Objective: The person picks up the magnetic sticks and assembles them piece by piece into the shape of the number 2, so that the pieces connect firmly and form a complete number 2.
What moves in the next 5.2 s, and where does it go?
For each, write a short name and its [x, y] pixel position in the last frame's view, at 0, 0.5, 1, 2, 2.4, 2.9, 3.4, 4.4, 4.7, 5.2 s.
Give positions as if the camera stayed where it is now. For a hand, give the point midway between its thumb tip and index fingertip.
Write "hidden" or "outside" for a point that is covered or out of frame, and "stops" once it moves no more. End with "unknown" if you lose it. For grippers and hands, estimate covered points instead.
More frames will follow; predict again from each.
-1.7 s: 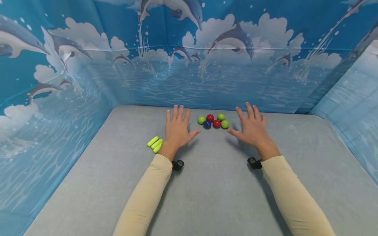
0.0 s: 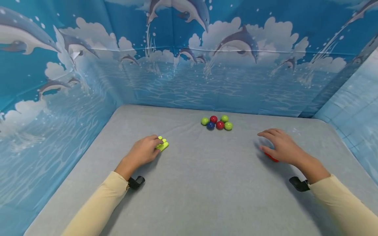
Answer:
yellow-green magnetic stick: [163, 147] [164, 146] [165, 147] [199, 138] [216, 137] [218, 138] [218, 138] [218, 138] stops
green magnetic ball: [229, 126] [229, 126] [229, 126] [229, 126] [229, 126] [229, 126] [232, 130] [231, 137] [229, 136] [227, 136]
left hand: [168, 148] [168, 149] [170, 148] [206, 140] [222, 138] [224, 139] [225, 140] [224, 139] [223, 138] [224, 136]
right hand: [265, 142] [264, 143] [265, 143] [254, 139] [244, 128] [234, 125] [235, 130] [236, 138] [235, 137] [233, 137]

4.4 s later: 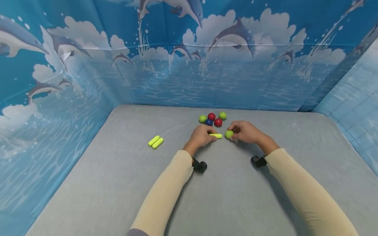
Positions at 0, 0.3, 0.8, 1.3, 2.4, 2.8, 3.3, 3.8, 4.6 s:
dark blue magnetic ball: [209, 123] [209, 123] [209, 123] [209, 123] [209, 123] [209, 124] [212, 129] [213, 129] [208, 127]
left hand: [222, 137] [221, 135] [222, 134] [222, 134] [220, 130] [215, 123] [215, 127] stops

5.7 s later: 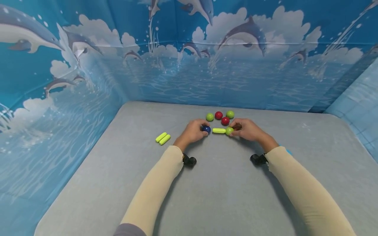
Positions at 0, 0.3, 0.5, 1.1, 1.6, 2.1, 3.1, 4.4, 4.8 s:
red magnetic stick: hidden hidden hidden hidden [280, 152] [278, 152] [274, 153] [239, 141] [235, 140]
left hand: [215, 129] [216, 130] [216, 130] [222, 129] [234, 130] stops
right hand: [235, 132] [235, 132] [235, 132] [235, 131] [263, 135] [283, 151] [277, 154] [244, 136] [240, 135]

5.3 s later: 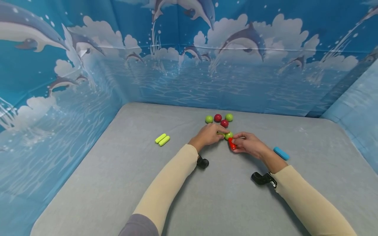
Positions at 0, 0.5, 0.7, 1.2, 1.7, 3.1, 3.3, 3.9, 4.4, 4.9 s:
green magnetic ball: [229, 117] [229, 117] [229, 117] [229, 118] [233, 121] [249, 155] [246, 157] [237, 158] [236, 157] [232, 156]
right hand: [238, 139] [243, 132] [243, 127] [238, 117] [239, 120] [255, 156] [252, 158] [243, 159] [242, 158] [237, 155]

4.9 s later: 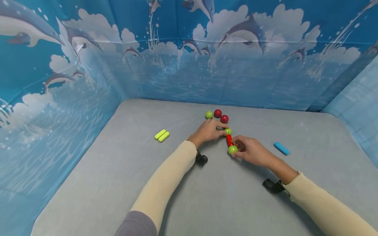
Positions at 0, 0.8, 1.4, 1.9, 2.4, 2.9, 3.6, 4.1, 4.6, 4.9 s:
yellow-green magnetic stick: [164, 137] [164, 137] [164, 137] [165, 136] [166, 136] [166, 136] [180, 140] [193, 144] [213, 144] [219, 145]
left hand: [233, 130] [219, 129] [217, 126] [184, 127] [172, 136] [171, 138] [187, 141] [200, 144] [219, 145] [225, 146]

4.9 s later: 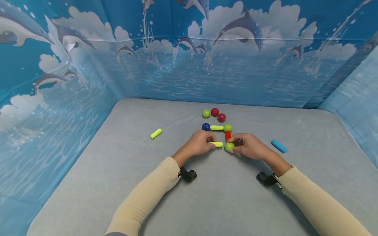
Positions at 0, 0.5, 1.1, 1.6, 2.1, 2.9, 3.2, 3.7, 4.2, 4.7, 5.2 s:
green magnetic ball: [206, 113] [206, 113] [206, 113] [206, 113] [206, 113] [206, 113] [204, 116] [201, 116] [198, 117] [194, 118] [192, 138]
left hand: [222, 145] [223, 146] [224, 147] [224, 146] [213, 127] [212, 110] [211, 118] [209, 115] [207, 116] [203, 118] [200, 138]

